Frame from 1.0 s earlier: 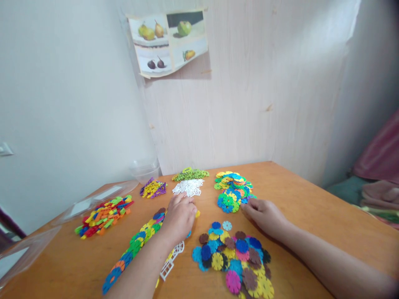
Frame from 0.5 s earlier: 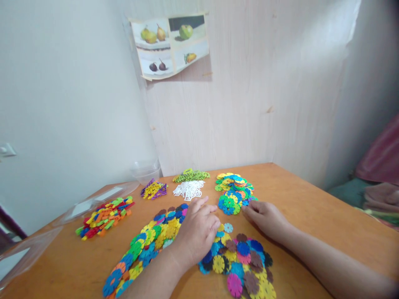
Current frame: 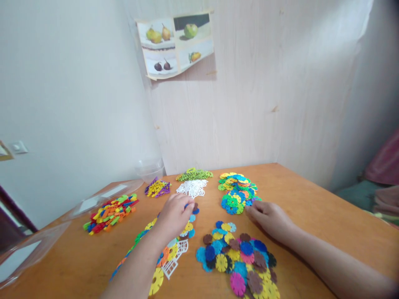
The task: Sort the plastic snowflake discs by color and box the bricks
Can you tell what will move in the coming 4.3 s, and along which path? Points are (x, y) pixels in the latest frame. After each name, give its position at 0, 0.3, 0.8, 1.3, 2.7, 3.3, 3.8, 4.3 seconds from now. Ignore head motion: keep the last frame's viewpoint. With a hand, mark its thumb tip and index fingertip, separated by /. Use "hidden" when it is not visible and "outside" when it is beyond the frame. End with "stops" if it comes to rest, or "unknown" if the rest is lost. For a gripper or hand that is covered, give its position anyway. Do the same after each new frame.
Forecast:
left hand: (194, 206)/(195, 212) (184, 218)/(186, 216) (193, 208)/(193, 214) (227, 229)/(232, 231) (194, 213)/(194, 219) (227, 233)/(225, 239) (197, 217)/(200, 218) (179, 235)/(185, 231)
right hand: (248, 208)/(260, 218) (248, 208)/(260, 218) (248, 208)/(260, 218) (248, 208)/(260, 218) (248, 208)/(260, 219) (247, 209)/(259, 220) (244, 215)/(255, 226) (241, 218)/(253, 230)

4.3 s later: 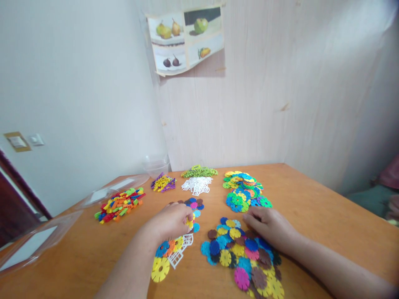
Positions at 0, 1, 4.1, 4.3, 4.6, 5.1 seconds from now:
left hand: (184, 228)/(190, 226) (221, 215)/(222, 220) (193, 225)/(197, 225) unknown
right hand: (246, 216)/(257, 228) (246, 217)/(256, 228) (244, 225)/(242, 230) (245, 225)/(241, 229) stops

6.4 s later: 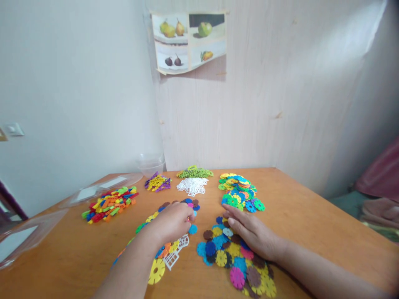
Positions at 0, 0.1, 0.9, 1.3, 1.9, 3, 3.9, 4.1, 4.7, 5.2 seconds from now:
yellow snowflake disc: hidden hidden hidden hidden hidden hidden hidden hidden (214, 215) (246, 201)
left hand: (188, 225)/(191, 229) (187, 228)/(190, 231) (189, 228)/(195, 228) (191, 230)/(196, 228) (191, 228)/(198, 227) (184, 207)/(187, 207) (184, 215)/(187, 217) (186, 206)/(186, 213) (211, 209)/(212, 217) (214, 209)/(216, 208)
right hand: (231, 222)/(224, 207) (231, 222)/(224, 207) (229, 215)/(222, 209) (231, 216)/(224, 206) (230, 224)/(222, 207) (230, 228)/(221, 214) (227, 230)/(220, 215) (227, 229)/(219, 215) (228, 220)/(224, 212) (245, 201)/(248, 209)

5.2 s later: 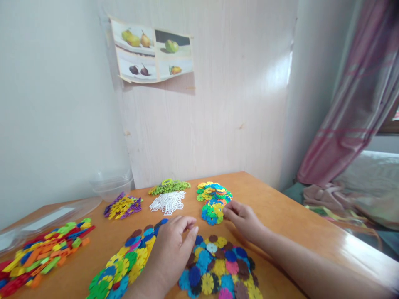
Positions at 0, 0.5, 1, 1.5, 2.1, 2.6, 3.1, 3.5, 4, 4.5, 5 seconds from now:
yellow snowflake disc: hidden hidden hidden hidden hidden hidden hidden hidden (160, 239) (205, 258) (203, 259)
left hand: (196, 228)/(198, 226) (180, 218)/(181, 217) (157, 230)/(161, 230) (147, 245)/(157, 241) (150, 232)/(153, 238) (196, 244)/(200, 246) (149, 226)/(153, 225) (150, 241)/(155, 237) (158, 243)/(160, 237) (197, 249)/(198, 237) (159, 242)/(159, 237)
right hand: (225, 210)/(228, 218) (235, 209)/(240, 214) (226, 218)/(232, 225) (222, 227)/(229, 235) stops

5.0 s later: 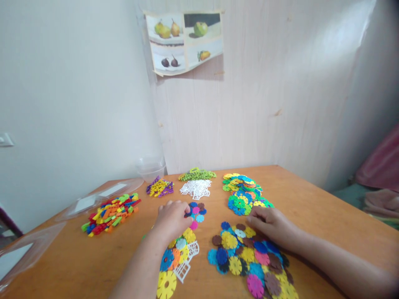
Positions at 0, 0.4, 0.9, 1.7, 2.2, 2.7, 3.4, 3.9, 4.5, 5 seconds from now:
yellow snowflake disc: hidden hidden (207, 215) (236, 242) (236, 242) (236, 242) (236, 242) (236, 242) hidden hidden
dark blue snowflake disc: hidden hidden hidden hidden (188, 211) (224, 219) (239, 253) stops
pink snowflake disc: (196, 210) (196, 210) (196, 210) (196, 210) (196, 210) (196, 210) (196, 210) (194, 209) (235, 239) (235, 242)
left hand: (189, 219)/(189, 216) (186, 220)/(188, 222) (205, 210)/(204, 217) (195, 210)/(197, 209) (188, 212)/(189, 212) (218, 216)/(217, 221) (193, 211)/(195, 208) (196, 209)/(195, 214) (231, 233)/(232, 238) (194, 215)/(195, 215)

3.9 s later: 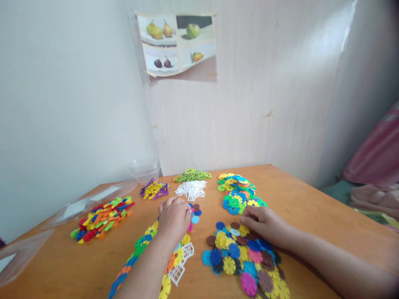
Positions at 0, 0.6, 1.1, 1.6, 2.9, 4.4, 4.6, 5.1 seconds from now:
pink snowflake disc: (190, 211) (230, 239) stops
light blue snowflake disc: (195, 219) (195, 219) (195, 219) (196, 218) (196, 220) (242, 251) stops
pink snowflake disc: (190, 227) (190, 227) (190, 227) hidden hidden (190, 226) (189, 226) (211, 223)
left hand: (191, 211)/(190, 216) (225, 234)/(226, 238) (189, 216)/(191, 216) (194, 220)/(194, 222) (194, 221)/(195, 218) (187, 228)/(187, 230) (187, 228)/(187, 228) (207, 220)/(206, 223)

